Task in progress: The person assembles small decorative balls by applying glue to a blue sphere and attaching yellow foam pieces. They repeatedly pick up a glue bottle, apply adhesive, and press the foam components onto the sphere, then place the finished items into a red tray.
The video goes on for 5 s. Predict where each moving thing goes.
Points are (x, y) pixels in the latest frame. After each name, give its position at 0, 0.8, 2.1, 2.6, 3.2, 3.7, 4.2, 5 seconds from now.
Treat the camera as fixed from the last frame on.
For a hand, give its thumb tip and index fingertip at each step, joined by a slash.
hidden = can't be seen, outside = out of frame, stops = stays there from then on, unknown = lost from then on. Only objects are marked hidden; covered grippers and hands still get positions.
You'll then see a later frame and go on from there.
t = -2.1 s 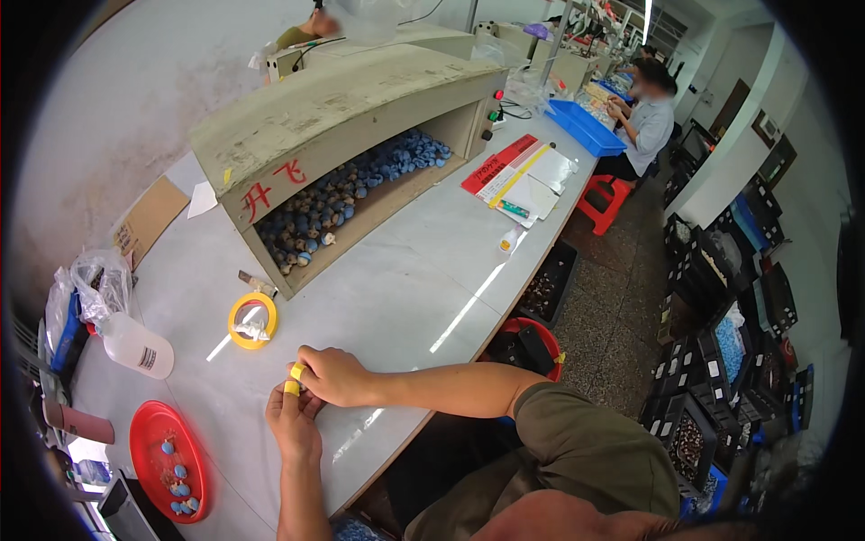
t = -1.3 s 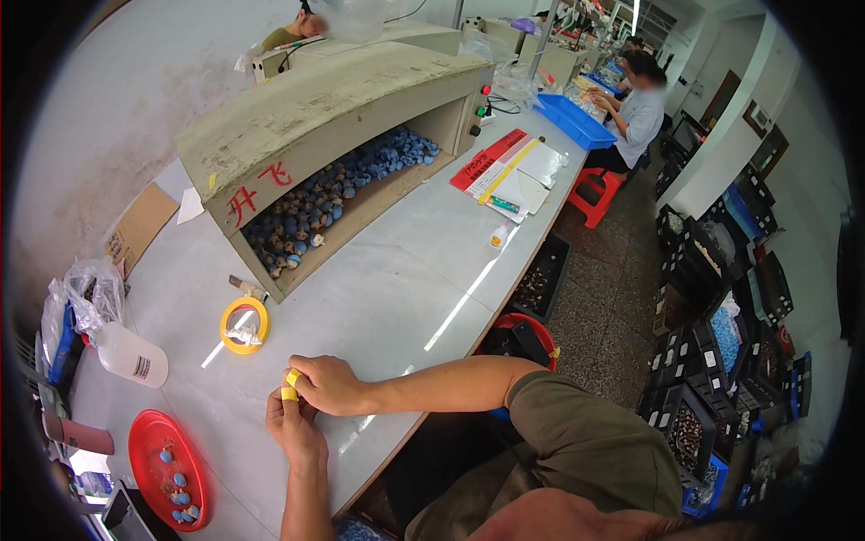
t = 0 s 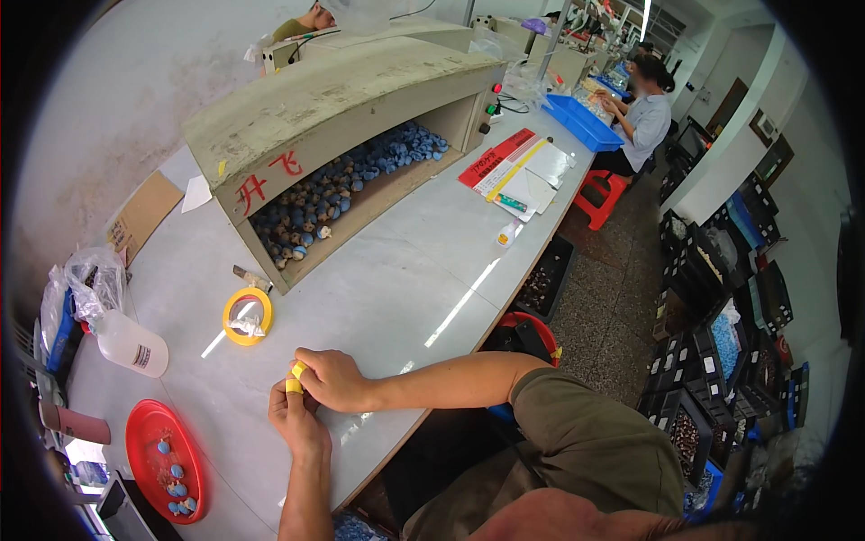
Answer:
left hand: (288, 379)/(298, 378) (292, 369)/(293, 365) (302, 379)/(298, 369) (292, 370)/(289, 360) (290, 371)/(292, 361) stops

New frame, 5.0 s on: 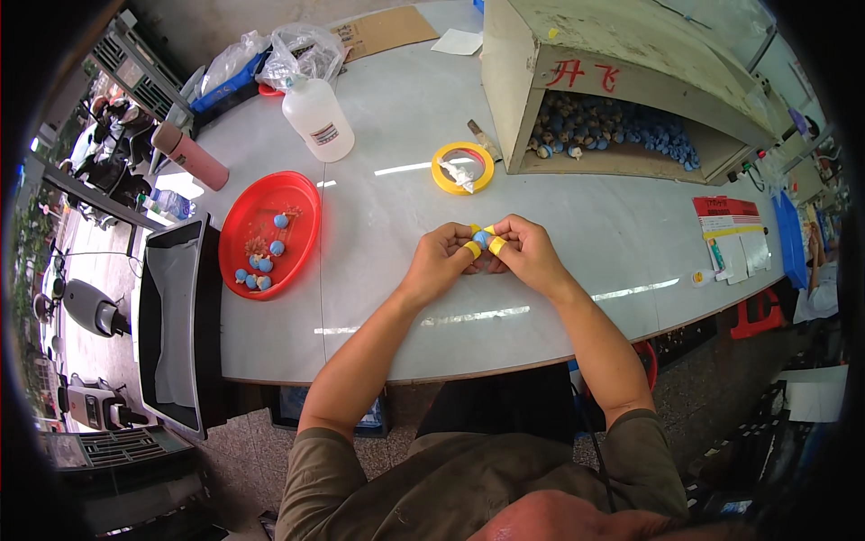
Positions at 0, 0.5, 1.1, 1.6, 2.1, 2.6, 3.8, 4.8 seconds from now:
blue-capped doll head: (482, 239) (483, 245) (482, 246) (484, 241) (482, 244) (482, 240) (276, 278) (276, 278)
blue-capped doll head: hidden hidden hidden hidden hidden hidden (585, 166) (487, 274)
left hand: (477, 243)/(479, 236) (479, 251)/(479, 242) (477, 252)/(478, 240) (479, 244)/(480, 237) (479, 249)/(479, 239) (479, 246)/(479, 234) (411, 234)/(405, 217) (490, 282)/(497, 267)
right hand: (490, 240)/(488, 239) (491, 246)/(492, 246) (491, 245)/(492, 245) (492, 241)/(491, 240) (490, 245)/(490, 244) (489, 242)/(489, 240) (579, 176)/(597, 152) (684, 265)/(700, 263)

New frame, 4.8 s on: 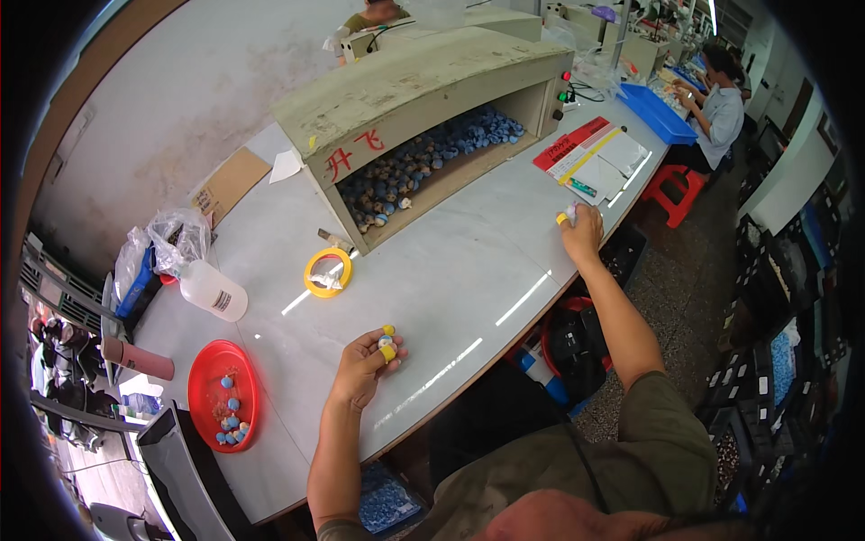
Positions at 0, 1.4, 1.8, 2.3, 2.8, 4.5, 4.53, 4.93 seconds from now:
small glue bottle: (570, 215) (424, 344) (424, 350) (423, 354) (424, 353) (428, 350) stops
right hand: (557, 219)/(571, 206) (421, 352)/(418, 337) (420, 358)/(415, 341) (418, 361)/(415, 344) (417, 359)/(413, 341) (421, 358)/(416, 341) (421, 358)/(416, 341) (426, 355)/(423, 337)

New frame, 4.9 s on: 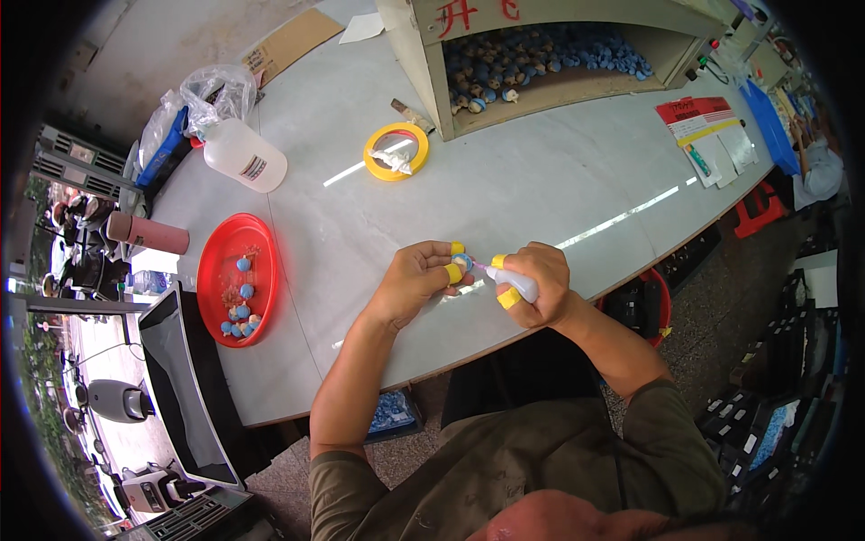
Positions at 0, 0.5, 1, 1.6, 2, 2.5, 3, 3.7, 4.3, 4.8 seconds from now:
blue-capped doll head: (462, 262) (455, 250) (451, 246) (439, 246) (441, 242) (421, 224) (434, 219) (437, 223) stops
small glue bottle: (515, 283) (625, 200) (697, 198) (690, 190) (684, 184) stops
small blue cap piece: hidden hidden hidden hidden (597, 65) (427, 217) (440, 211) (442, 219) stops
left hand: (459, 266)/(463, 252) (449, 254)/(453, 240) (445, 253)/(447, 237) (440, 253)/(436, 238) (443, 250)/(438, 234) (419, 223)/(420, 217) (421, 224)/(426, 215) (429, 229)/(430, 216) stops
right hand: (500, 285)/(505, 263) (618, 202)/(626, 185) (689, 189)/(705, 186) (595, 71)/(601, 57) (591, 74)/(600, 64) (434, 230)/(435, 210) (443, 222)/(443, 202) (447, 227)/(444, 209) (454, 222)/(451, 213) (457, 224)/(450, 213)

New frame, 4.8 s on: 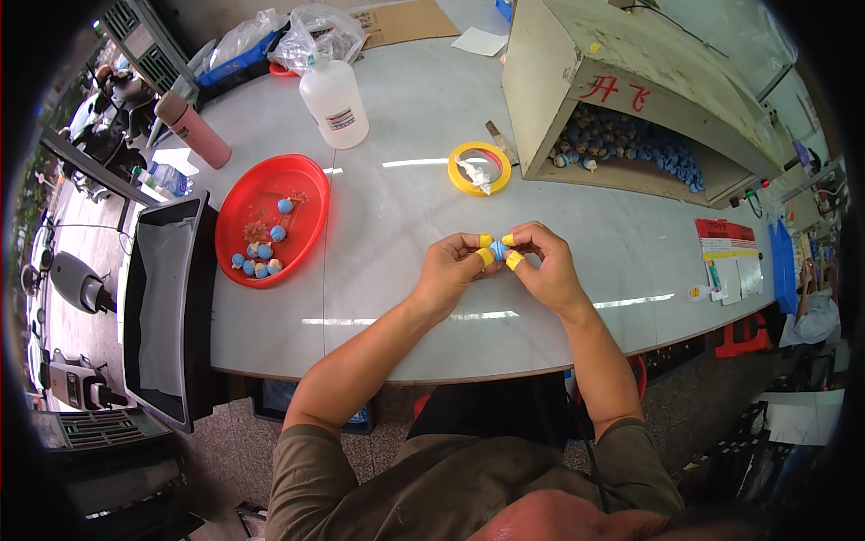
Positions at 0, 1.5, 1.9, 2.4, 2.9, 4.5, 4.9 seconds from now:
right hand: (512, 255)/(512, 243) (516, 259)/(514, 249) (514, 257)/(512, 245) (510, 261)/(512, 254) (502, 253)/(502, 249) (515, 241)/(518, 261) (515, 242)/(519, 261)

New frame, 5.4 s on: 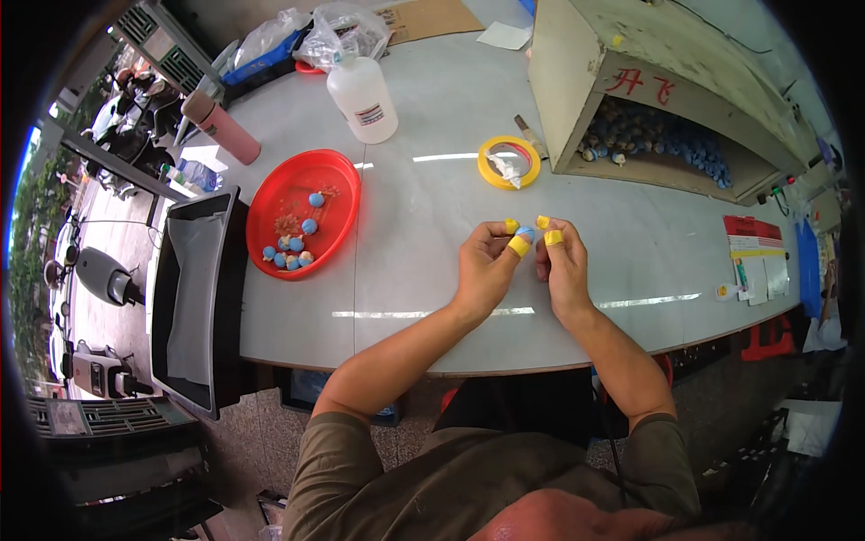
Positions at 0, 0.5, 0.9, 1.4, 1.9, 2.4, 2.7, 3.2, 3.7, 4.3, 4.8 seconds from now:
blue-capped doll head: (526, 235) (522, 239) (519, 243) (517, 250) stops
small blue cap piece: (526, 233) (524, 238) (520, 242) (518, 249) stops
left hand: (522, 234)/(518, 231) (515, 240)/(514, 230) (513, 248)/(514, 237) (508, 256)/(509, 245) stops
right hand: (544, 231)/(538, 234) (532, 241)/(527, 232) (530, 247)/(523, 239) (528, 255)/(523, 247) stops

